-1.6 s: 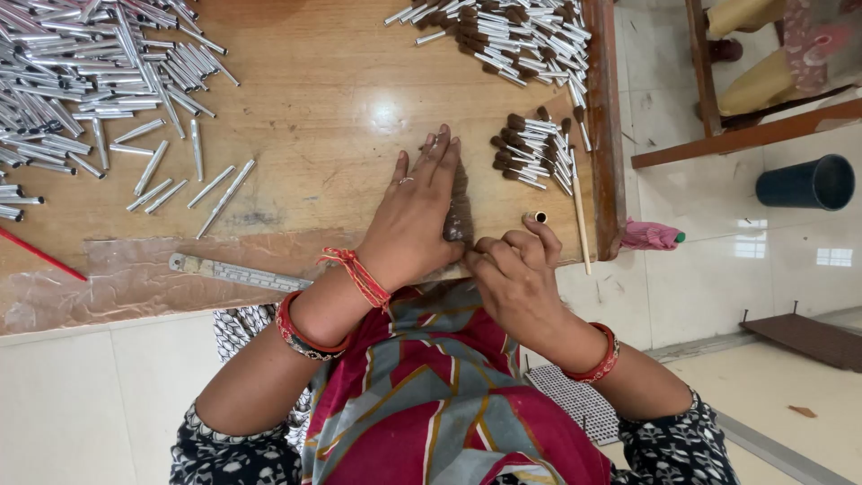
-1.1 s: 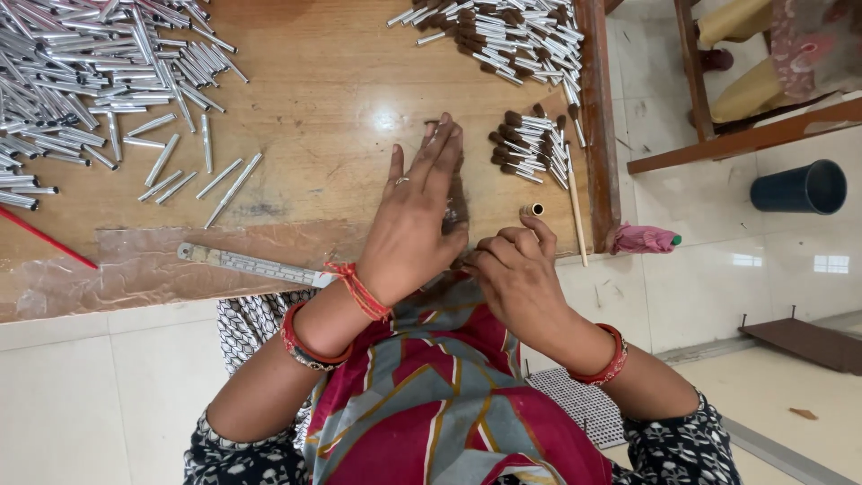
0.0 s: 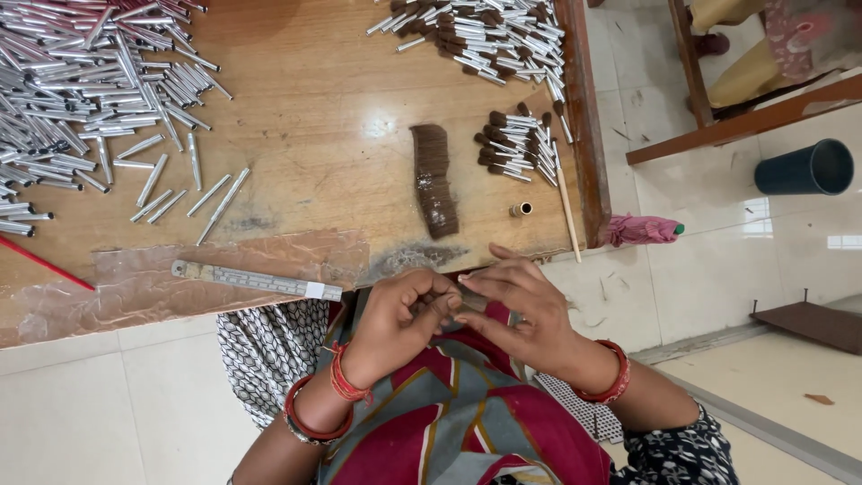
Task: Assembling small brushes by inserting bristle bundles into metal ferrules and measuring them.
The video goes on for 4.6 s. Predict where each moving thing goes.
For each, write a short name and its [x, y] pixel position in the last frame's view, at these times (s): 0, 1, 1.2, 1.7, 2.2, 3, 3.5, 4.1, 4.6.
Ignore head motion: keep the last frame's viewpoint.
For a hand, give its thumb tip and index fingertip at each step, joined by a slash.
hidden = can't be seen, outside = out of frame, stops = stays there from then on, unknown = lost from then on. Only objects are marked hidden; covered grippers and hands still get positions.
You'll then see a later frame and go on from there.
small brass shaping cup: [521, 209] [524, 204] [526, 209] [474, 274] [447, 284] [449, 295] [453, 282] [445, 279] [432, 277]
small tuft of brown bristles: [465, 304] [538, 266] [540, 262] [485, 273] [458, 285] hidden hidden hidden hidden
left hand: [451, 298]/[453, 300] [523, 225]/[516, 193] [520, 219]/[520, 197] [459, 284]/[462, 264] [434, 296]/[438, 278] [442, 307]/[430, 272] [477, 385]/[473, 354] [435, 312]/[434, 291] [458, 342]/[442, 330]
right hand: [466, 319]/[465, 281] [550, 279]/[557, 273] [545, 277]/[552, 270] [500, 276]/[495, 267] [469, 293]/[457, 271] [463, 306]/[453, 282] [457, 289]/[456, 266] [448, 288]/[444, 264] [435, 285]/[429, 263]

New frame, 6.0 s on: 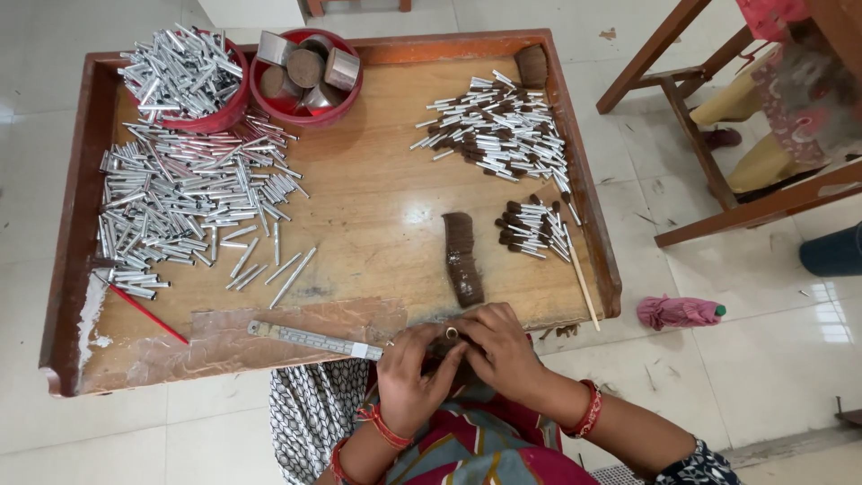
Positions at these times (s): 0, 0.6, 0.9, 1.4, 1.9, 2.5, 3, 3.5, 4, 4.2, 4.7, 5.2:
small tuft of brown bristles: hidden hidden hidden hidden hidden [459, 378] [456, 381] [456, 369] [455, 357] [455, 352] [463, 363] [459, 353]
left hand: [459, 346]/[440, 328] [439, 344]/[434, 330] [442, 345]/[436, 334] [447, 365]/[461, 362] [447, 373]/[454, 369] [452, 379]/[450, 381] [455, 385]/[460, 388] [238, 271]/[241, 268] [369, 327]/[380, 299] [433, 352]/[434, 339] [442, 354]/[443, 347] [439, 354]/[434, 347]
right hand: [469, 345]/[455, 320] [448, 344]/[443, 323] [450, 340]/[445, 327] [473, 357]/[466, 350] [464, 372]/[457, 363] [470, 388]/[451, 359] [469, 389]/[456, 375] [484, 369]/[478, 355] [484, 357]/[471, 351] [479, 365]/[471, 355] [467, 366]/[466, 354] [467, 359]/[456, 341]

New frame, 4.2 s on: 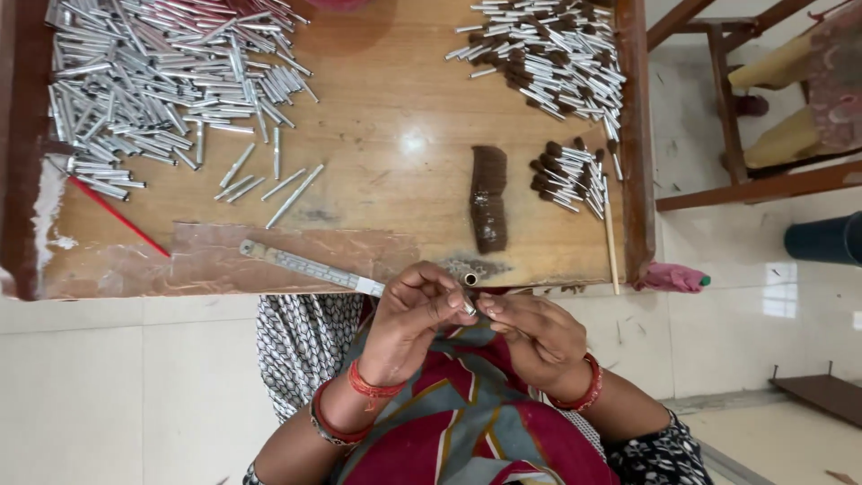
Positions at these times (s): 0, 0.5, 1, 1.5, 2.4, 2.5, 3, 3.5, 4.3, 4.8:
thin wooden stick: [610, 240] [610, 240] [610, 240] [610, 240] [610, 240] [610, 240] [610, 240] [575, 259] [509, 294] [506, 294]
silver metal ferrule: [466, 307] [477, 316] [471, 301] [473, 308] [471, 309] [471, 307] [466, 307] [439, 275] [440, 262] [457, 269]
left hand: [456, 300]/[458, 286] [463, 302]/[464, 294] [457, 300]/[452, 292] [458, 306]/[454, 296] [458, 310]/[456, 299] [456, 309]/[453, 299] [461, 314]/[455, 304] [434, 277]/[438, 268] [438, 262]/[439, 255] [457, 275]/[451, 265]
right hand: [501, 318]/[497, 308] [489, 319]/[493, 307] [490, 311]/[484, 293] [491, 324]/[482, 293] [482, 329]/[494, 293] [477, 337]/[494, 298] [482, 319]/[482, 299] [599, 239]/[617, 217] [525, 311]/[498, 284] [514, 309]/[491, 281]

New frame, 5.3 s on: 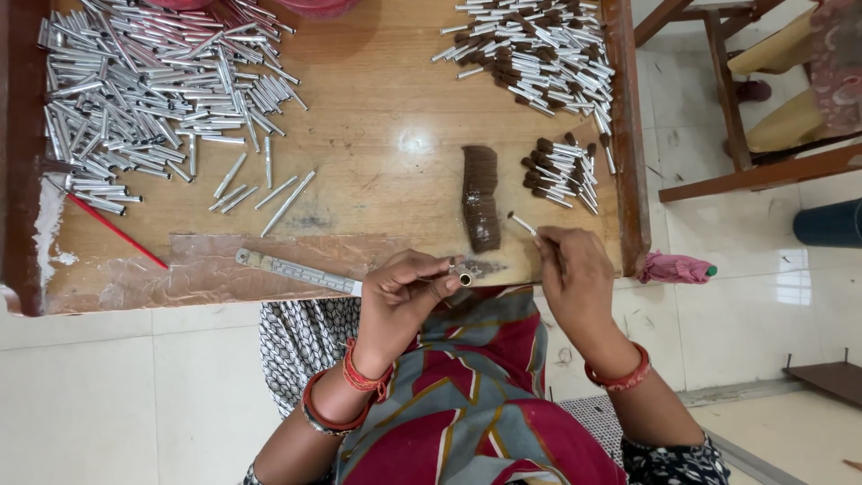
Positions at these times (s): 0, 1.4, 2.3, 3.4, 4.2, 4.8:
thin wooden stick: [541, 236] [565, 231] stops
silver metal ferrule: [451, 269] [479, 302] [445, 306] [406, 293] [427, 313] [437, 317]
left hand: [449, 283]/[447, 264] [474, 318]/[475, 305] [446, 367]/[452, 355] [365, 304]/[358, 281] [426, 327]/[421, 312] [440, 332]/[434, 325]
right hand: [539, 245]/[542, 234] [484, 303]/[489, 297] [448, 314]/[448, 305] [415, 309]/[403, 295] [441, 309]/[432, 295] [438, 313]/[441, 311]

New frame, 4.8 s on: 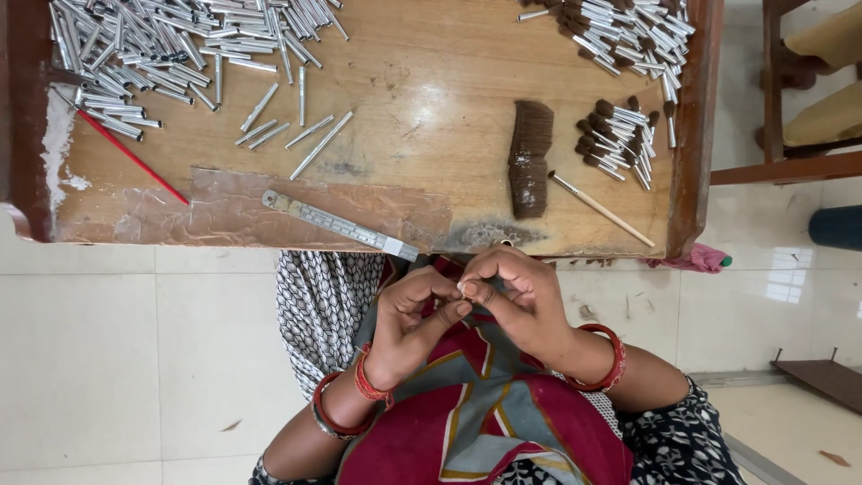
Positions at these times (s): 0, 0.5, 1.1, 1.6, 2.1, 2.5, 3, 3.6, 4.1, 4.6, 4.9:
long strip of brown bristles: [529, 159] [529, 159] [529, 159] [529, 159] [529, 159] [541, 149] [546, 144] [557, 128] [606, 141] stops
silver metal ferrule: [463, 291] [469, 295] [487, 288] [614, 177] stops
thick clump of brown bristles: hidden hidden hidden hidden [537, 205] [528, 197] [525, 195] [584, 203] [538, 228] [536, 219] [536, 219]
left hand: [465, 307]/[461, 300] [469, 312]/[465, 304] [471, 297]/[471, 285] [530, 198]/[551, 131] [513, 180]/[534, 143] [520, 226]/[536, 167] [520, 213]/[530, 176] [521, 197]/[527, 173] [513, 210]/[513, 178] [463, 218]/[459, 203] [467, 220]/[470, 210]
right hand: [467, 288]/[470, 286] [473, 291]/[476, 289] [489, 307]/[494, 288] [578, 249]/[566, 228] [551, 228]/[552, 179] [540, 214]/[539, 176] [538, 215]/[541, 192] [593, 214]/[601, 197] [545, 250]/[550, 223] [494, 279]/[498, 242] [553, 263]/[547, 239]

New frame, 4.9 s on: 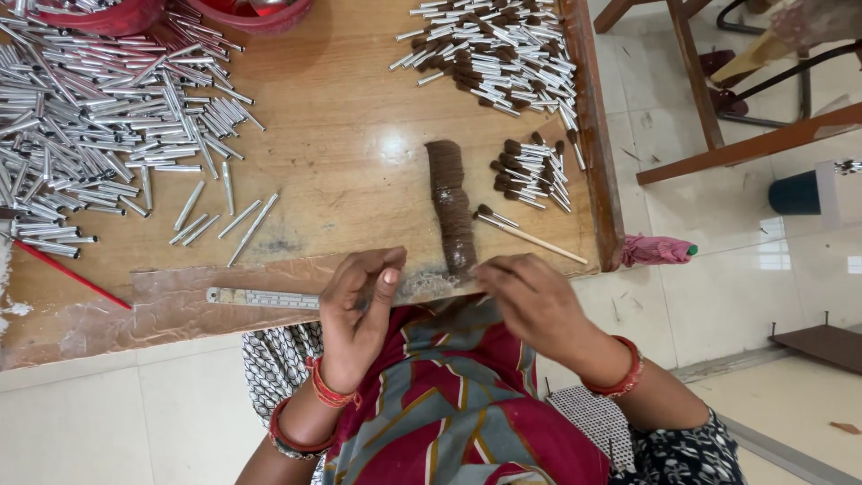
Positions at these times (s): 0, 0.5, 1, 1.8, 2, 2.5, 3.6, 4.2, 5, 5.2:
small tuft of brown bristles: hidden hidden hidden hidden hidden hidden [472, 284] [471, 295] [498, 312] [524, 269]
left hand: [394, 272]/[397, 260] [433, 283]/[413, 213] [433, 252]/[422, 184] [443, 265]/[403, 204] [462, 236]/[411, 160] [466, 258]/[448, 151] [468, 257]/[452, 163] [460, 308]/[460, 288] [490, 317]/[492, 318] [496, 280]/[491, 277]
right hand: [491, 292]/[476, 272] [500, 292]/[497, 210] [524, 257]/[491, 178] [496, 307]/[502, 238] [510, 298]/[477, 282] [500, 287]/[477, 275] [490, 289]/[475, 274] [488, 309]/[480, 295] [513, 316]/[507, 306] [540, 296]/[542, 288]

